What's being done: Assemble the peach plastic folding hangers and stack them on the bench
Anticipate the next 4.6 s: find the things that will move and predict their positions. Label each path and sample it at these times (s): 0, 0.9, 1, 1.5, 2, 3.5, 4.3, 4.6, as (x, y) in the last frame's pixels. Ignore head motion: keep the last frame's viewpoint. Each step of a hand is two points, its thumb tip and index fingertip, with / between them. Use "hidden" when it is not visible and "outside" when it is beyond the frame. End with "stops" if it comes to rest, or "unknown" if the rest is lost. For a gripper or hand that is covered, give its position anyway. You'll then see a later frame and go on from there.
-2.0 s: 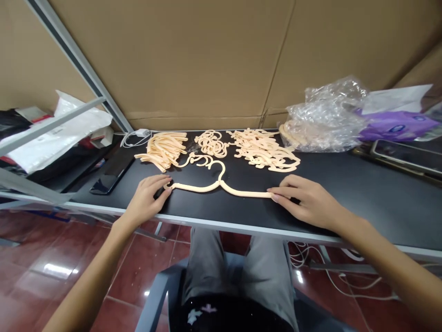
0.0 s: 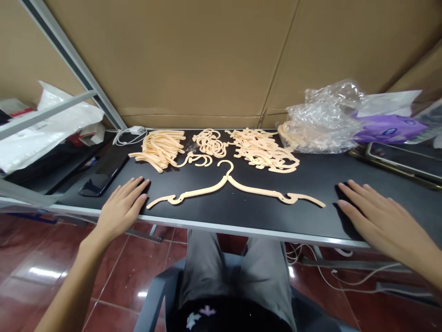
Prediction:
peach folding hanger: (227, 178) (227, 178) (227, 178) (225, 184) (226, 197) (237, 203) (243, 229) (235, 212)
left hand: (143, 194)/(147, 180) (145, 195)/(148, 181) (145, 194)/(148, 181) (201, 204)/(203, 187) (223, 204)/(229, 197) (216, 226)/(223, 219) (240, 196)/(237, 205) (237, 164)/(239, 170)
right hand: (343, 204)/(338, 187) (342, 202)/(334, 188) (329, 203)/(321, 188) (304, 215)/(297, 212) (325, 194)/(330, 179) (269, 220)/(264, 215) (252, 219)/(255, 205) (244, 200)/(243, 178)

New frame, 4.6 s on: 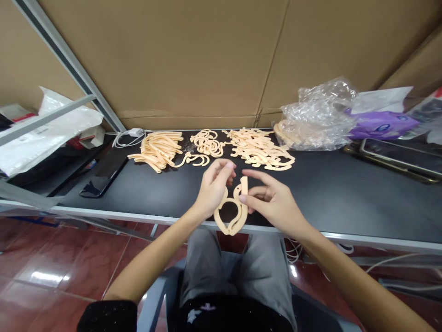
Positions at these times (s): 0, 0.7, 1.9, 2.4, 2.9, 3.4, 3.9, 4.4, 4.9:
peach folding hanger: (231, 210) (235, 201) (229, 193) (229, 194) (291, 194) (340, 181) (343, 181) stops
left hand: (232, 164)/(235, 170) (227, 215)/(231, 190) (211, 203)/(217, 185) stops
right hand: (239, 197)/(238, 177) (248, 192)/(252, 192) (246, 205)/(248, 186) (233, 217)/(231, 190) (284, 230)/(274, 206) (332, 197)/(325, 194) (296, 173)/(294, 173) (254, 165)/(254, 163) (253, 163)/(251, 164)

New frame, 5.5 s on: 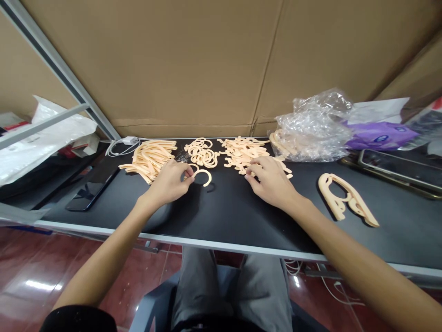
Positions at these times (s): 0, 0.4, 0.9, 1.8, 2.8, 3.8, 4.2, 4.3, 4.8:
peach hanger hook: (201, 175) (224, 191) (225, 191) (224, 196) (220, 191) (220, 188) stops
peach notched hanger end piece: hidden hidden (260, 171) (255, 171) (261, 177) (241, 179) (254, 178) (253, 177) hidden
left hand: (194, 178)/(193, 180) (223, 199)/(226, 190) (223, 192)/(228, 183) (220, 190)/(219, 192) (218, 188)/(219, 189) (215, 187)/(220, 185) (215, 182)/(217, 181) (206, 176)/(209, 174) (156, 174)/(155, 171)
right hand: (249, 175)/(246, 177) (251, 172)/(248, 175) (253, 169)/(250, 170) (247, 170)/(246, 171) (254, 158)/(254, 155) (241, 177)/(239, 181) (253, 167)/(252, 168) stops

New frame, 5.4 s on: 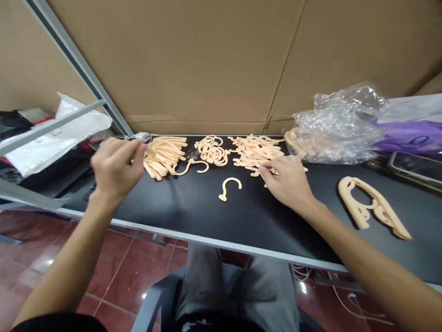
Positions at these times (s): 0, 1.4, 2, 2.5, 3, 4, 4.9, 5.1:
peach hanger hook: (229, 185) (227, 191) (227, 182) (226, 167) (226, 166) (236, 189) (239, 168) (239, 166)
peach curved hanger arm: (144, 153) (263, 184) (263, 186) (271, 181) (259, 166) (275, 204) stops
left hand: (145, 148)/(145, 147) (226, 201)/(223, 188) (223, 198)/(216, 196) (240, 182)/(231, 178) (238, 181)/(235, 174) (239, 187)/(237, 185) (242, 182)/(239, 183) (244, 182)/(240, 184)
right hand: (262, 168)/(260, 170) (252, 171)/(253, 186) (251, 172)/(252, 179) (259, 163)/(256, 167) (269, 156)/(273, 157) (245, 190)/(243, 196) (249, 190)/(246, 200) (248, 190)/(246, 202)

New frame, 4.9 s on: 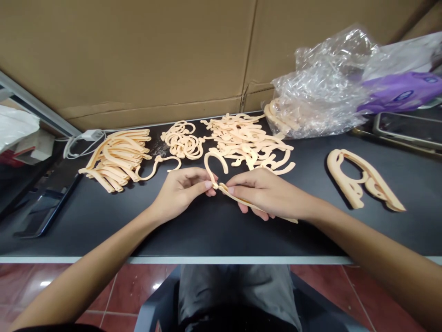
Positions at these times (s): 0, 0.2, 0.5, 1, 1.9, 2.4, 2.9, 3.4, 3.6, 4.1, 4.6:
peach hanger hook: (213, 164) (212, 162) (217, 180) (207, 179) (212, 181) (221, 186) (218, 179) (180, 134) (189, 155) (180, 127) (176, 137)
peach curved hanger arm: (257, 206) (258, 205) (258, 205) (238, 200) (227, 198) (229, 201) (248, 208) (225, 177) (225, 184) (210, 188) (167, 179)
left hand: (219, 185)/(217, 183) (221, 185)/(217, 185) (221, 193)/(219, 188) (217, 193)/(219, 190) (211, 194)/(216, 205) (213, 199)/(225, 201) (221, 200)/(225, 204) (193, 164)/(196, 169) (184, 177)/(199, 176) (170, 154)/(187, 172) (195, 172)/(192, 181)
right hand: (229, 190)/(228, 203) (228, 192)/(227, 205) (228, 192)/(228, 205) (229, 195)/(238, 211) (232, 198)/(240, 210) (235, 199)/(240, 212) (232, 198)/(251, 213) (230, 187)/(235, 193) (225, 196)/(233, 202) (218, 200)/(222, 205) (248, 155)/(248, 162)

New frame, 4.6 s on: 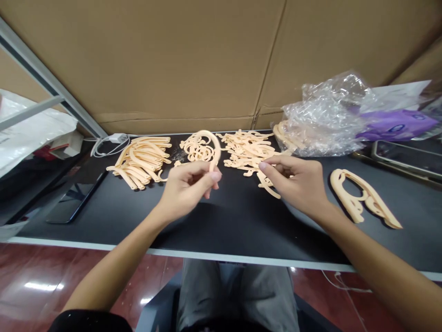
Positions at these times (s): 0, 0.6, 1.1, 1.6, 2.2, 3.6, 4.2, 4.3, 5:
peach hanger hook: (209, 145) (170, 145) (165, 143) (160, 141) (197, 147) (213, 164) (212, 176) (213, 178) (216, 190)
peach curved hanger arm: (197, 178) hidden hidden (169, 164) hidden (199, 185) (199, 188) (198, 188) (190, 186)
peach curved hanger arm: hidden hidden hidden hidden (211, 210) (235, 189) (236, 186) (236, 187) (237, 190)
left hand: (222, 174)/(216, 182) (203, 163)/(191, 166) unknown
right hand: (263, 165)/(261, 172) (218, 188)/(213, 188) unknown

